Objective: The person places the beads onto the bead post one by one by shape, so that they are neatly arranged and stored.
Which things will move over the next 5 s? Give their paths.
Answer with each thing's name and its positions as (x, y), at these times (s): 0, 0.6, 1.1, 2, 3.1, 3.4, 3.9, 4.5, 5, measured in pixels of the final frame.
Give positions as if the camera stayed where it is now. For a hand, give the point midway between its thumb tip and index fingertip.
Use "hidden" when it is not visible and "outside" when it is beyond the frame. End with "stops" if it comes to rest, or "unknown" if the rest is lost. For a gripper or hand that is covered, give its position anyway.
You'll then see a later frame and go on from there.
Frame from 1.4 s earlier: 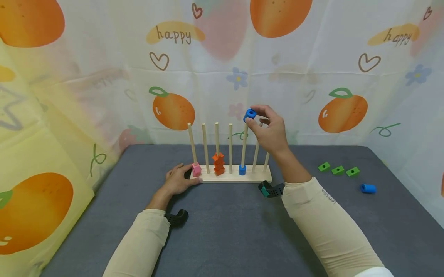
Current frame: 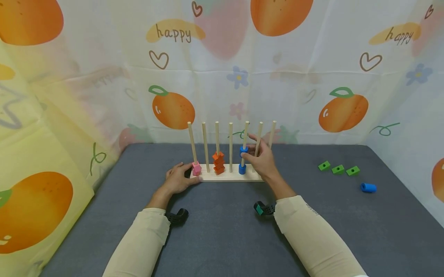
blue cylindrical bead: (244, 152) (242, 162) stops
blue cylindrical bead: (368, 188) (368, 188) (368, 188) (368, 188) (368, 188) (366, 190) (356, 175) (351, 151) (338, 134)
right hand: (240, 144) (241, 152) (252, 149) (319, 153) (360, 183) (355, 188) (346, 172) (342, 147) (332, 132)

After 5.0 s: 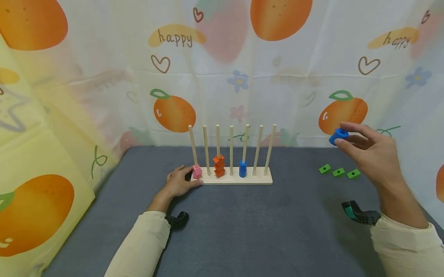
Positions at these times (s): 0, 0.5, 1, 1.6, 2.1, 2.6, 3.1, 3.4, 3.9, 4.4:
blue cylindrical bead: (339, 137) (312, 119) (275, 111) (251, 117) (247, 127) (245, 142) (243, 159) stops
right hand: (333, 135) (307, 116) (269, 108) (245, 114) (242, 122) (243, 135) (243, 146) (246, 145) (273, 144) (317, 138)

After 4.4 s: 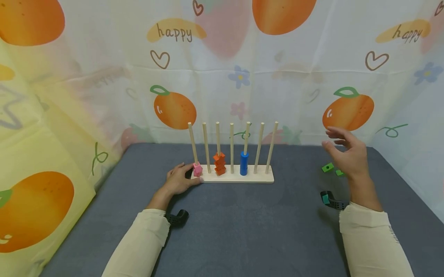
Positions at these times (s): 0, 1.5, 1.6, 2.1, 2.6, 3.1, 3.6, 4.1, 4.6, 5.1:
green block bead: hidden (357, 171) (362, 168) (378, 141) (374, 129) (346, 115) (304, 112) (278, 119) (273, 131) (270, 144)
right hand: (320, 136) (353, 166) (353, 162) (369, 139) (364, 127) (342, 115) (301, 110) (275, 117) (270, 128) (265, 141)

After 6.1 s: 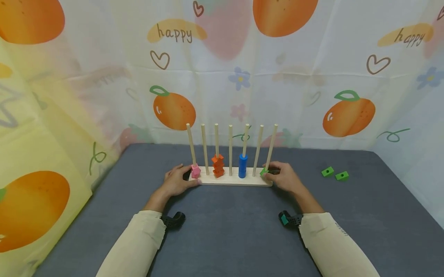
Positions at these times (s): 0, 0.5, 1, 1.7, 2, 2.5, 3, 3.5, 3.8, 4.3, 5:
green block bead: (342, 175) (342, 175) (342, 175) (342, 175) (342, 175) (341, 175) (352, 165) (360, 148) (359, 139) (345, 128) (310, 115)
right hand: (259, 170) (269, 160) (314, 140) (348, 153) (342, 164) (336, 173) (346, 162) (352, 147) (354, 138) (341, 129) (306, 114)

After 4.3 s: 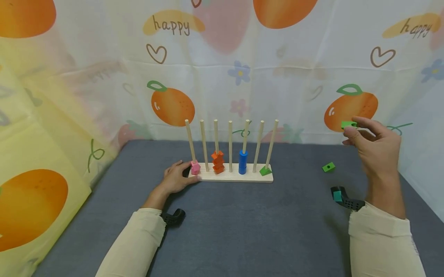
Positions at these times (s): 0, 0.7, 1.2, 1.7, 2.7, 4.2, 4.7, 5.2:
green block bead: (348, 125) (313, 111) (283, 114) (275, 122) (269, 153) (266, 167) stops
right hand: (344, 124) (308, 109) (280, 112) (271, 118) (264, 150) (281, 147) (323, 138) (334, 146)

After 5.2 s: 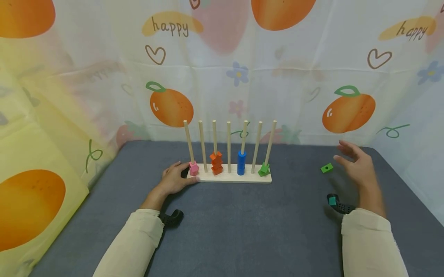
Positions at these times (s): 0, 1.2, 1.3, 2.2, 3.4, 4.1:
green block bead: (327, 168) (328, 163) (328, 161) (321, 137) (281, 113) (271, 126)
right hand: (331, 147) (324, 158) (324, 155) (317, 135) (278, 111) (269, 121)

